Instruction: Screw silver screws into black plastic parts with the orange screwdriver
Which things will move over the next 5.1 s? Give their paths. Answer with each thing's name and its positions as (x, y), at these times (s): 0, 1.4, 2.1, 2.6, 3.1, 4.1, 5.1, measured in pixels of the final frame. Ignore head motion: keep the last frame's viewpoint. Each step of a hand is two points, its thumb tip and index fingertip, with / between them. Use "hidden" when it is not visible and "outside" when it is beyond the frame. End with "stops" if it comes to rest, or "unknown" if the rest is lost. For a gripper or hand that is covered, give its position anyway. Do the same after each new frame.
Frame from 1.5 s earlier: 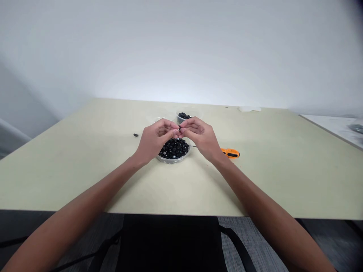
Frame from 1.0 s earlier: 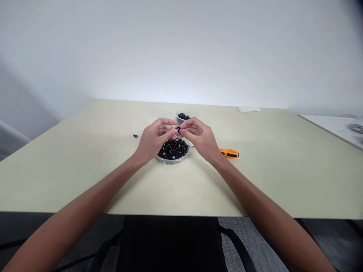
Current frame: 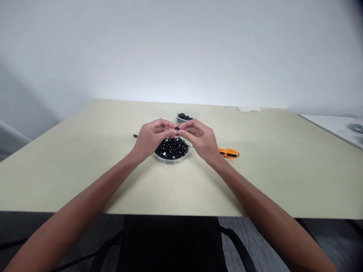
orange and black screwdriver: (226, 153) (226, 153) (226, 153) (226, 153) (226, 153) (209, 142) (208, 140)
small black plastic part: (177, 128) (177, 131) (175, 127) (172, 129) (165, 124) (168, 130) (166, 129)
left hand: (177, 131)/(176, 128) (177, 132)/(177, 131) (178, 132)/(173, 129) (179, 132)/(179, 128) (171, 126)/(170, 124) (175, 134)/(174, 131) (171, 130)/(170, 128)
right hand: (179, 131)/(180, 130) (179, 133)/(180, 132) (179, 130)/(179, 127) (179, 129)/(183, 126) (208, 143)/(209, 138) (211, 149)/(212, 144) (218, 149)/(220, 134)

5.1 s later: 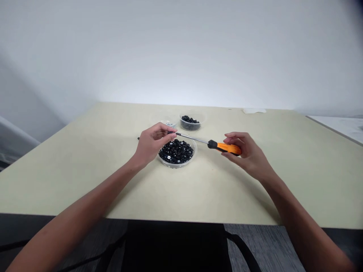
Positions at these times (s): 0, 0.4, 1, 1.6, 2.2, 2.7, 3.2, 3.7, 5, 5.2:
orange and black screwdriver: (214, 145) (216, 131) (213, 131) (212, 133) stops
right hand: (223, 153)/(226, 138) (233, 130)/(233, 118) (229, 130)/(226, 121) (229, 132)/(222, 125) (229, 134)/(225, 125) (228, 133)/(226, 125) (229, 132)/(223, 126) (230, 130)/(223, 127) (229, 131)/(222, 127) (227, 133)/(223, 126)

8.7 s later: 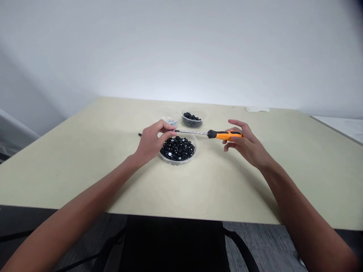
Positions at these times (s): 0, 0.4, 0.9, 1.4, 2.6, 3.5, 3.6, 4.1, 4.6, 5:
right hand: (231, 135)/(230, 122) (232, 131)/(227, 123) (231, 133)/(226, 124) (229, 134)/(225, 126) (232, 132)/(228, 122) (231, 132)/(229, 122) (233, 130)/(229, 122) stops

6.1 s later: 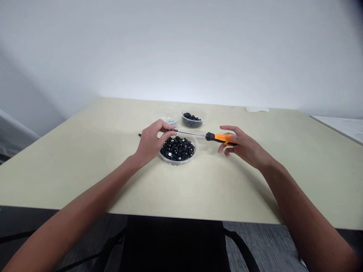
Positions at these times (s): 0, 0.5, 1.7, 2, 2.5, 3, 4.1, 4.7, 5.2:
orange and black screwdriver: (212, 137) (215, 133) (216, 133) (216, 137) (218, 125) (215, 129) (215, 129) stops
small black plastic part: (172, 130) (173, 131) (173, 130) (173, 133) (180, 118) (173, 126) (172, 128) stops
left hand: (175, 132)/(172, 132) (177, 133)/(173, 133) (175, 133)/(176, 132) (175, 134)/(176, 135) (171, 126)/(174, 123) (175, 128)/(176, 127) (175, 130)/(173, 131) stops
right hand: (229, 133)/(221, 129) (234, 127)/(226, 128) (237, 126)/(230, 134) (234, 127)/(242, 145) (240, 126)/(232, 124) (235, 132)/(233, 125) (231, 136)/(234, 131) (233, 137)/(233, 128) (235, 133)/(232, 125)

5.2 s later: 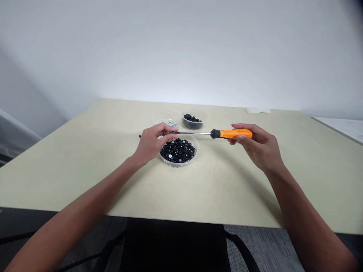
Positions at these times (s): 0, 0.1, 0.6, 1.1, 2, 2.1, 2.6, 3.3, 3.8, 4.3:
orange and black screwdriver: (217, 134) (217, 134) (217, 135) (218, 137) (224, 146) (221, 148) stops
small black plastic part: (174, 132) (174, 132) (174, 134) (175, 136) (173, 133) (173, 134) (172, 138) (172, 139) hidden hidden
left hand: (177, 135)/(176, 134) (176, 135)/(176, 134) (176, 135)/(176, 136) (178, 137)/(177, 138) (174, 135)/(179, 134) (175, 136)/(180, 136) (175, 140)/(181, 140) (174, 141)/(176, 142) (174, 124)/(174, 121) (169, 132)/(172, 125)
right hand: (236, 136)/(233, 127) (236, 135)/(232, 128) (236, 133)/(230, 133) (239, 127)/(238, 145) (240, 151)/(239, 146) (236, 155)/(236, 149) (233, 157)/(234, 151) (233, 153)/(234, 147) (225, 136)/(225, 132) (186, 124)/(185, 116)

